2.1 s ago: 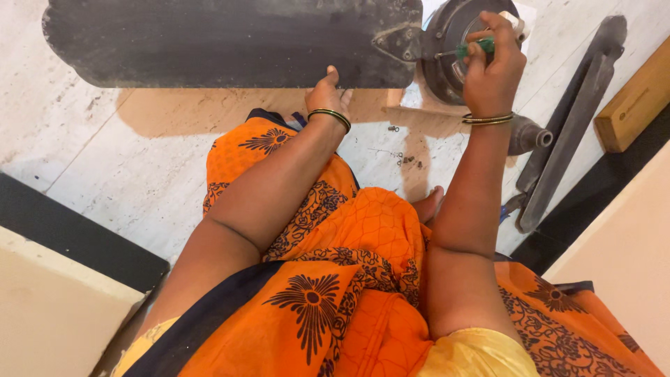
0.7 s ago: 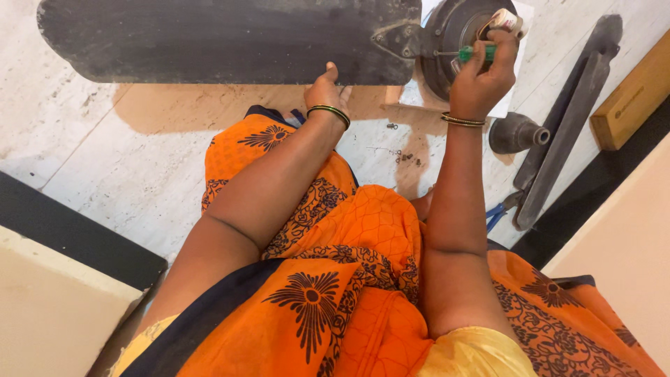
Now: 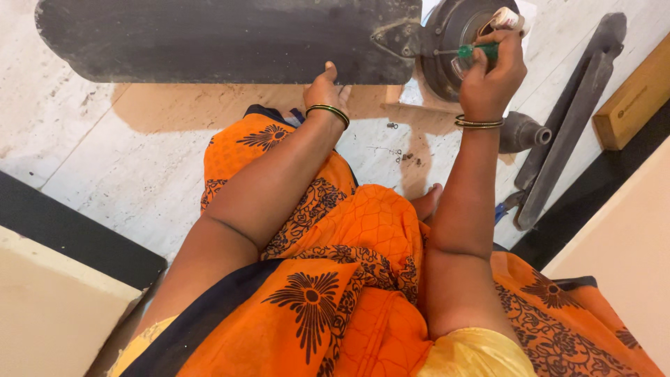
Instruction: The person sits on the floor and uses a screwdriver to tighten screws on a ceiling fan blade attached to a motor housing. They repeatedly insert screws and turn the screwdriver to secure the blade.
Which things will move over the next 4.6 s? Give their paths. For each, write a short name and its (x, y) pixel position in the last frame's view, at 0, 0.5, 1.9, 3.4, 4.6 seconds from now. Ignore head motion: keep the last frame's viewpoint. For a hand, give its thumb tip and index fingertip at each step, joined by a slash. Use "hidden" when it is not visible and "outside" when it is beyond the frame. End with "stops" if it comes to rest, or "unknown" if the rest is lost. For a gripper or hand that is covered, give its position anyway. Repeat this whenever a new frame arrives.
right hand: (483, 50)/(488, 39) (480, 49)/(490, 41) (474, 49)/(488, 32) (475, 53)/(487, 28) (465, 54)/(484, 32)

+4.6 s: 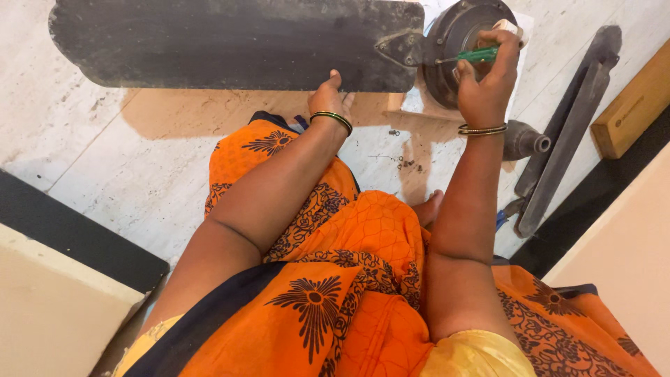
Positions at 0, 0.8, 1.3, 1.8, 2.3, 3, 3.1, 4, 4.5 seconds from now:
green-handled screwdriver: (473, 55) (495, 67) (474, 63) (470, 63) (461, 58) (466, 54) stops
right hand: (466, 63)/(485, 42) (501, 59)/(521, 60) (479, 64)/(489, 53) (473, 65)/(480, 53) (469, 64)/(468, 50) (475, 58)/(477, 45) stops

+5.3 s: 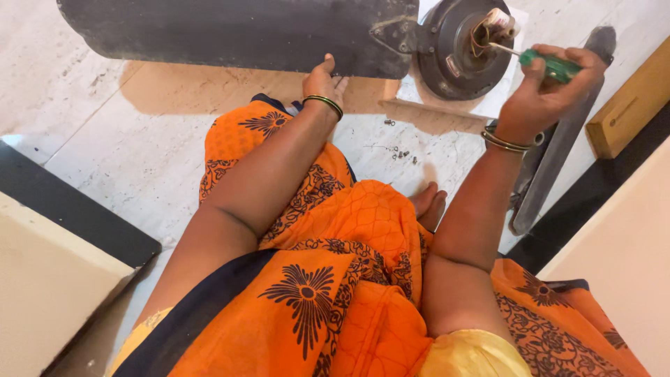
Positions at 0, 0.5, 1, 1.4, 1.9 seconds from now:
green-handled screwdriver: (538, 61) (662, 136) outside (591, 169) hidden
dark fan blade with bracket: (237, 28) (269, 41) stops
left hand: (330, 56)/(324, 63) (351, 76)/(356, 76) (377, 129)/(377, 111) (370, 166)/(380, 140) (372, 163)/(383, 143)
right hand: (539, 62)/(568, 55) outside (655, 140)/(663, 144) (576, 161)/(589, 170) (533, 196)/(558, 206)

